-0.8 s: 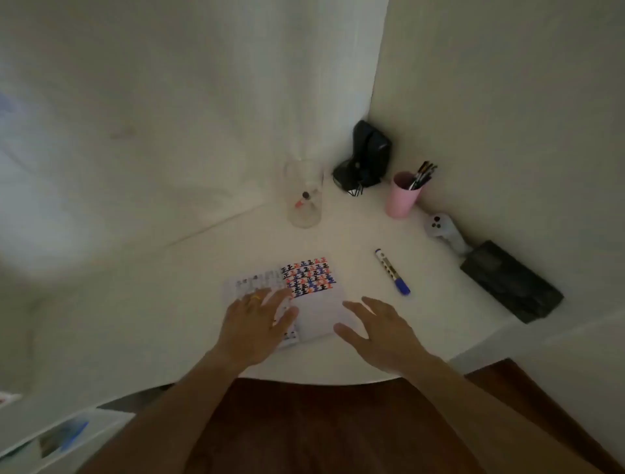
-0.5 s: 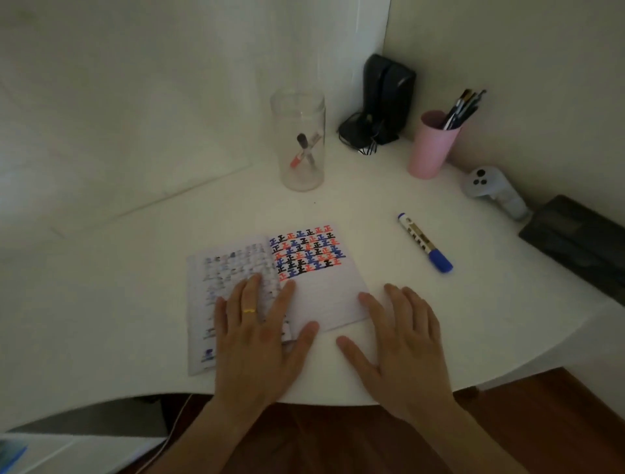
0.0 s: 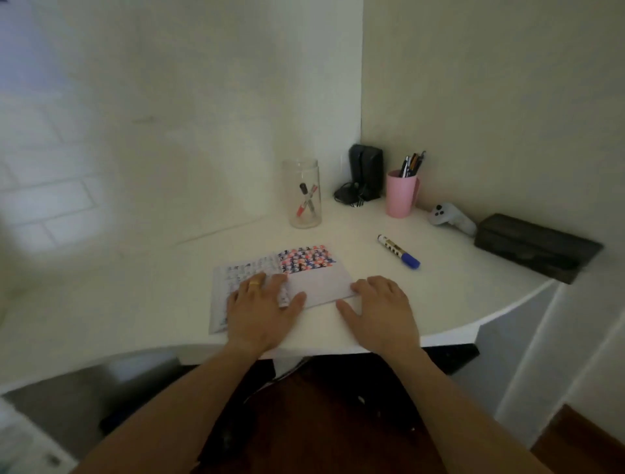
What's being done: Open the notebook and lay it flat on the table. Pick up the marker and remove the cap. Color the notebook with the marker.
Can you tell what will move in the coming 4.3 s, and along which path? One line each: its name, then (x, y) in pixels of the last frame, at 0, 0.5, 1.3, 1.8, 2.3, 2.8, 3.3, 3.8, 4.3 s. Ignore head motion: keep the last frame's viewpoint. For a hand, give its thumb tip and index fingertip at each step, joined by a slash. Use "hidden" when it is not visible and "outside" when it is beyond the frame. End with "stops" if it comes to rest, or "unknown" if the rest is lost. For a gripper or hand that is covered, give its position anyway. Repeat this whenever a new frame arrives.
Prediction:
white marker with blue end: (395, 249) (395, 249) (307, 228) (313, 229) (315, 221) (343, 207) (370, 234) (365, 245) (369, 242)
blue marker cap: (411, 261) (411, 261) (320, 241) (287, 242) (294, 234) (281, 235) (288, 258) stops
left hand: (303, 295)/(284, 281) (300, 292)/(266, 277) (286, 236)/(268, 241) (293, 240)/(296, 231) (290, 229)/(286, 250) (284, 234)/(283, 239) (293, 258)/(297, 256) stops
right hand: (342, 302)/(354, 291) (359, 275)/(367, 265) (307, 227)/(297, 233) (299, 232)/(302, 229) (302, 219)/(295, 227) (323, 208)/(323, 202) (347, 239)/(344, 239) (340, 253)/(340, 252) (344, 253)/(344, 253)

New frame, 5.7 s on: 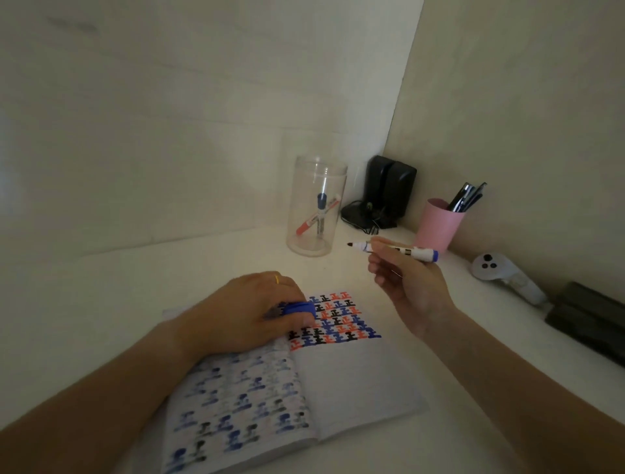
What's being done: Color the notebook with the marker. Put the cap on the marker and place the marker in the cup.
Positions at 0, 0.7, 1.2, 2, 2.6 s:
white marker with blue end: (394, 250) (367, 263) (346, 274) (339, 290) (329, 236)
blue marker cap: (298, 309) (292, 272) (299, 276) (360, 262) (363, 251)
left hand: (315, 316)/(308, 309) (296, 279)/(298, 270) (307, 280)/(305, 274) (283, 267)/(284, 260) (269, 265)/(263, 261)
right hand: (374, 247)/(370, 244) (371, 262)/(359, 259) (350, 279)/(338, 270) (342, 290)/(356, 250) (361, 262)/(368, 254)

